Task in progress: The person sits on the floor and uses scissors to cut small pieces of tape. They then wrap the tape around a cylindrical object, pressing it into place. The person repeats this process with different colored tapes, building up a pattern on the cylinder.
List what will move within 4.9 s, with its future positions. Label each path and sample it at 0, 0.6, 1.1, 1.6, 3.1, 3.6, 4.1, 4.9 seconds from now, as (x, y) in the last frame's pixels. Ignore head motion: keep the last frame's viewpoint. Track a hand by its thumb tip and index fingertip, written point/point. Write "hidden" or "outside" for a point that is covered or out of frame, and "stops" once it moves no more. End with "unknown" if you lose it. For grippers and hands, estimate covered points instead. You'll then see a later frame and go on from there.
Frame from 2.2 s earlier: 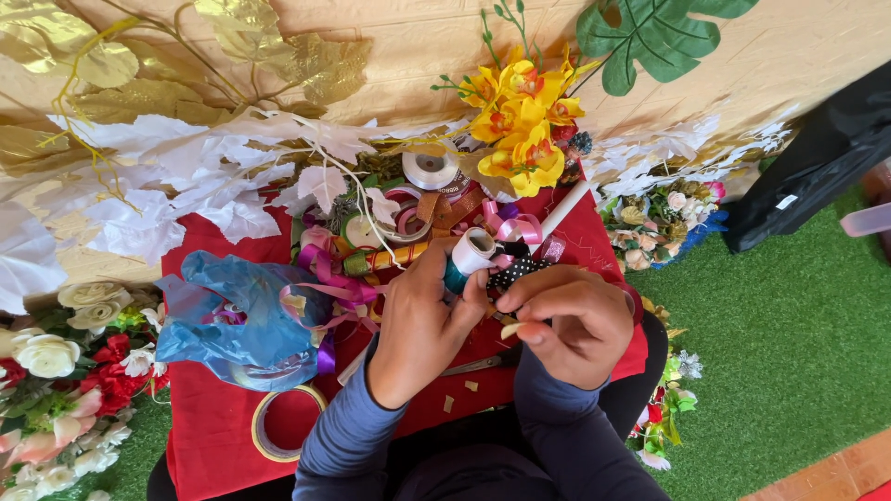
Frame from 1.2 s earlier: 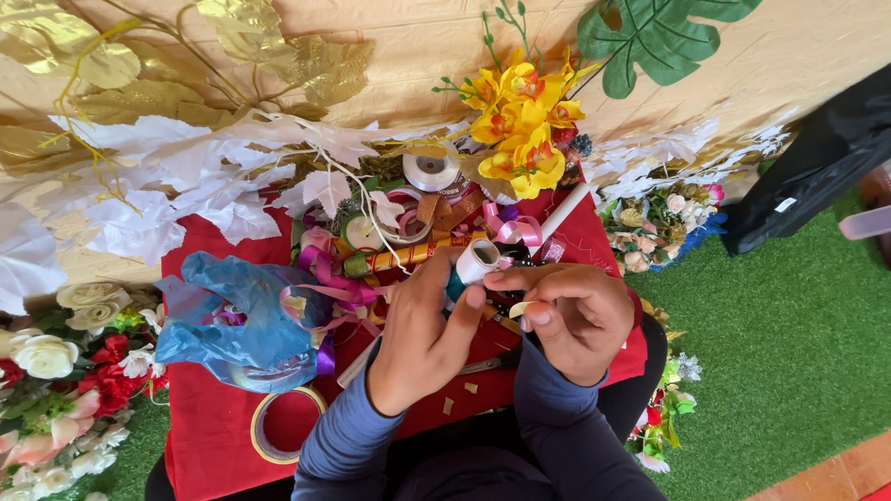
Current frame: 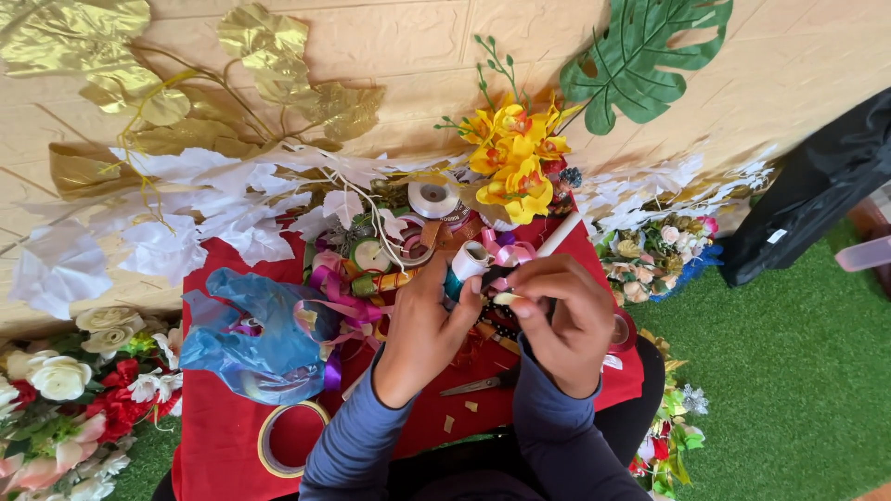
teal striped ribbon-wrapped tube: (458, 281) (459, 289) (461, 290) (462, 291) (462, 301) (471, 305) (468, 341) (465, 330)
small piece of cream tape: (505, 298) (480, 290) (479, 288) (482, 287) hidden hidden (488, 313) (483, 299)
left hand: (472, 285)/(470, 268) (475, 296)/(470, 277) (476, 298)/(469, 273) (477, 298)/(468, 273) (471, 300)/(481, 288) (463, 285)/(486, 318) (474, 305)/(493, 342) (463, 284)/(491, 326)
right hand: (515, 295)/(515, 294) (495, 285)/(497, 287) (491, 283)/(495, 284) (492, 281)/(496, 281) (487, 289)/(498, 287) (489, 309)/(486, 256) (514, 324)/(484, 292) (485, 323)/(461, 281)

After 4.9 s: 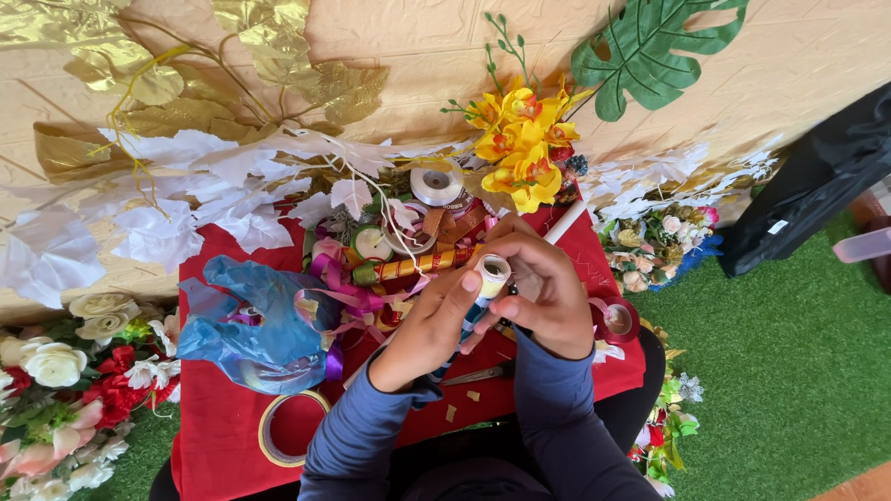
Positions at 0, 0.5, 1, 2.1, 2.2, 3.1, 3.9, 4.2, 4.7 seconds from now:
teal striped ribbon-wrapped tube: (472, 317) (476, 313) (480, 309) (465, 282) (466, 282) (465, 286) (456, 279) (459, 278) (461, 268)
left hand: (469, 270)/(497, 313) (472, 271)/(502, 316) (472, 274)/(502, 316) (469, 272)/(484, 288) (468, 278)/(481, 289) (474, 286)/(487, 283) (461, 280)/(479, 279) (470, 273)/(480, 256) (479, 274)/(471, 247)
right hand: (494, 309)/(468, 267) (496, 306)/(469, 274) (503, 289)/(478, 258) (516, 289)/(509, 244) (517, 294)/(514, 254) (594, 256)/(580, 256) (633, 258)/(604, 276) (588, 260)/(659, 204) (607, 275)/(618, 266)

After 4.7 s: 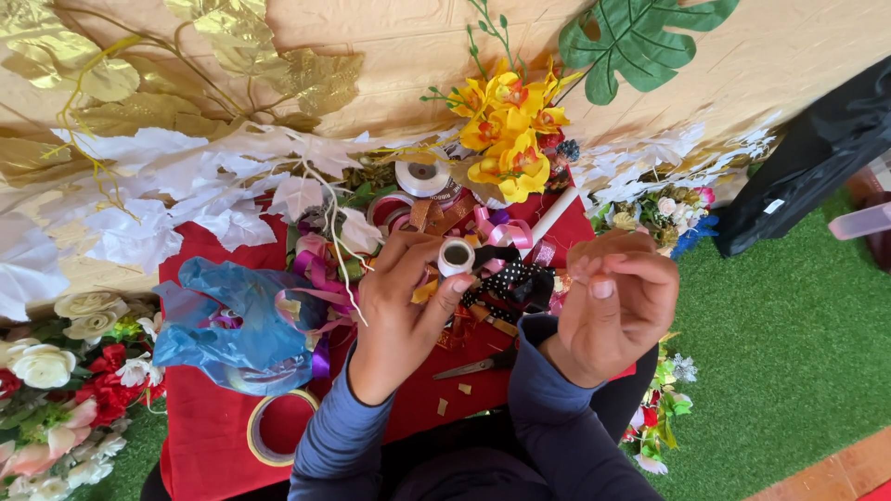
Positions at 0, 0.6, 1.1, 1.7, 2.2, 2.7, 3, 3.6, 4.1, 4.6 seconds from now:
teal striped ribbon-wrapped tube: (450, 267) (425, 295) (417, 324) (399, 325) (406, 330) (421, 336) (420, 337) (422, 338) (437, 339) (438, 341)
small piece of cream tape: hidden hidden (394, 271) (353, 271) hidden hidden hidden hidden hidden (411, 324)
left hand: (468, 274)/(459, 245) (410, 274)/(430, 243) (385, 280)/(416, 268) (375, 300)/(361, 265) (375, 310)/(337, 266) (371, 317)/(328, 274) (381, 320)/(379, 299) (385, 318)/(384, 285) (405, 333)/(425, 308) (382, 351)/(425, 299)
right hand: (602, 272)/(614, 263) (470, 315)/(481, 277) (436, 377)/(432, 345) (444, 378)/(438, 365) (446, 362)/(453, 345) (447, 362)/(445, 337) (448, 362)/(443, 337) (458, 361)/(446, 338) stops

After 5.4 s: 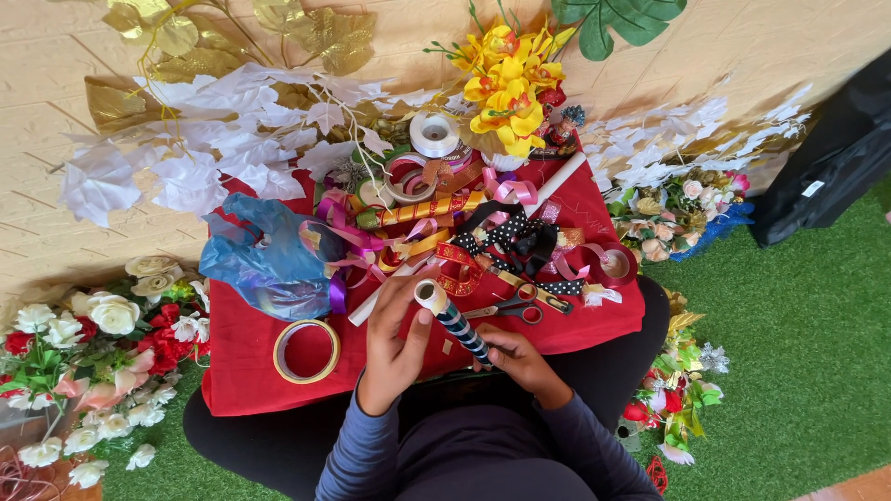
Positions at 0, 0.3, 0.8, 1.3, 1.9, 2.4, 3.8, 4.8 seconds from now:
teal striped ribbon-wrapped tube: (455, 324) (455, 329) (445, 332) (457, 352) stops
small piece of cream tape: (437, 301) (440, 304) (433, 306) hidden hidden hidden (458, 304) (485, 321)
left hand: (422, 309)/(433, 274) (430, 311)/(437, 284) (428, 313)/(428, 286) (447, 324)/(447, 294) (455, 328)/(450, 292) (447, 324)/(445, 294) (446, 321)/(440, 290) (449, 318)/(437, 286)
right hand: (489, 349)/(465, 343) (484, 354)/(458, 351) (469, 358)/(450, 336) (474, 317)/(466, 290) (456, 318)/(463, 298) (464, 323)/(460, 298) (453, 313)/(457, 297) (491, 322)/(494, 323)

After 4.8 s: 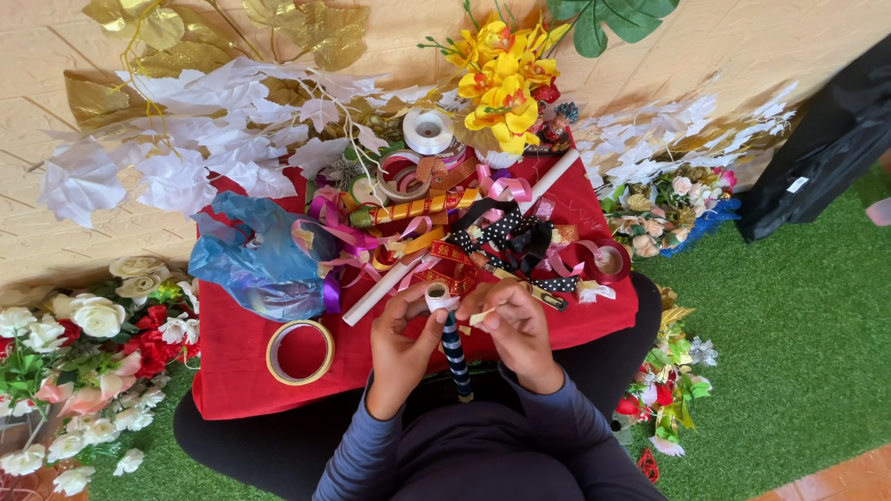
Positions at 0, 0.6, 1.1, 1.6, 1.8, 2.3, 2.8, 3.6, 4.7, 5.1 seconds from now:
teal striped ribbon-wrapped tube: (452, 348) (438, 356) (441, 366) (437, 372) (437, 372) (438, 373) (431, 370) stops
small piece of cream tape: (482, 317) (460, 300) (462, 308) (464, 306) (466, 313) (469, 311) (460, 315) (451, 317) (430, 325) (429, 320)
left hand: (445, 314)/(433, 283) (427, 307)/(436, 284) (451, 318)/(425, 287) (444, 321)/(437, 305) (443, 321)/(435, 305) (443, 325)/(441, 308) (429, 319)/(427, 308) (426, 318)/(424, 310) (418, 315)/(420, 310) (420, 313)/(423, 307)
right hand: (488, 318)/(491, 319) (467, 298)/(467, 299) (466, 309)/(470, 308) (471, 307)/(475, 307) (467, 312)/(469, 311) (481, 310)/(480, 310) (466, 314)/(466, 313) (459, 318)/(460, 318) (438, 322)/(441, 322) (434, 319)/(439, 320)

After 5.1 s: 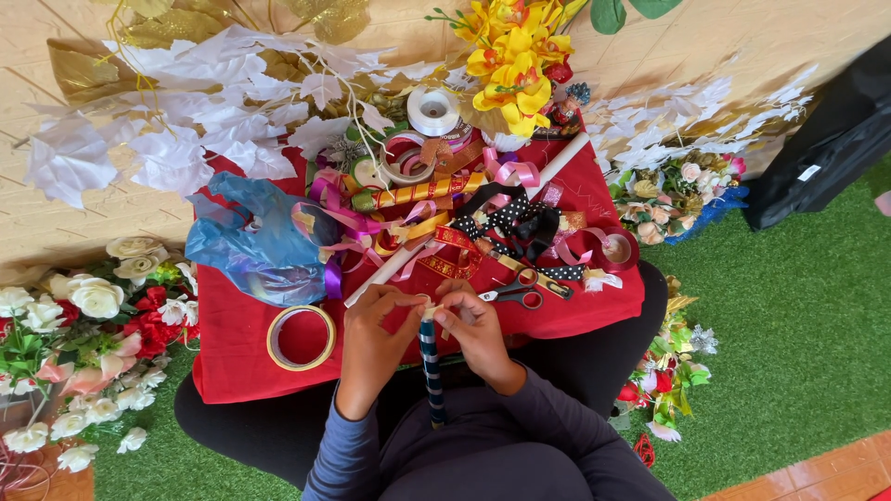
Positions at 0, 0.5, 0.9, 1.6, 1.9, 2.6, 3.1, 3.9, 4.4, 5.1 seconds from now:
left hand: (421, 305)/(425, 299) (425, 305)/(428, 299) (424, 306)/(428, 301) (428, 311)/(432, 308) (433, 312)/(434, 310) (430, 313)/(433, 313) (432, 312)/(433, 309) (430, 319)/(428, 312) (432, 320)/(431, 310) (433, 328)/(438, 314)
right hand: (436, 310)/(441, 311) (433, 310)/(440, 310) (433, 308)/(440, 309) (435, 310)/(429, 297) (441, 313)/(425, 311) (440, 314)/(414, 310) (443, 301)/(419, 298) (436, 322)/(442, 319) (438, 320)/(441, 320) (442, 320)/(448, 322)

